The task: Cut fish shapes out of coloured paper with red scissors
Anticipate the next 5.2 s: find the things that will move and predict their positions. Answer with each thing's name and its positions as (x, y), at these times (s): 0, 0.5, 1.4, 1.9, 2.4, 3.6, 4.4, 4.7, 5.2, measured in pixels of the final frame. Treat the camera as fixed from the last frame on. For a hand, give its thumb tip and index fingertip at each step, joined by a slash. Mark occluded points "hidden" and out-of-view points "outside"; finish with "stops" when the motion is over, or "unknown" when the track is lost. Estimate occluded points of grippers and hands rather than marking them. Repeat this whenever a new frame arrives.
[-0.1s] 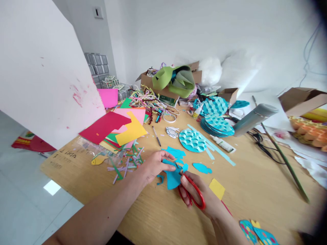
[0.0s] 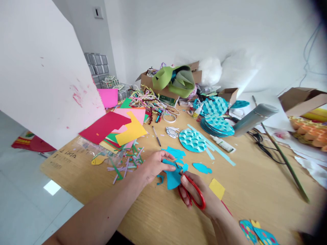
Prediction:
blue paper piece: (173, 175) (173, 175) (170, 173) (169, 171) (167, 167) (168, 167) (170, 157) stops
left hand: (178, 170)/(174, 159) (178, 170)/(174, 159) (177, 169)/(174, 159) (177, 169)/(174, 159) (178, 167)/(172, 155) (179, 167)/(175, 157) (177, 160)/(173, 156) (177, 162)/(172, 153) (177, 164)/(171, 152)
right hand: (179, 176)/(182, 191) (179, 176)/(183, 192) (179, 177)/(184, 192) (179, 176)/(184, 189) (180, 178)/(184, 189) (180, 177)/(184, 189) (179, 171)/(180, 182) (176, 172)/(178, 182) (176, 173)/(177, 182)

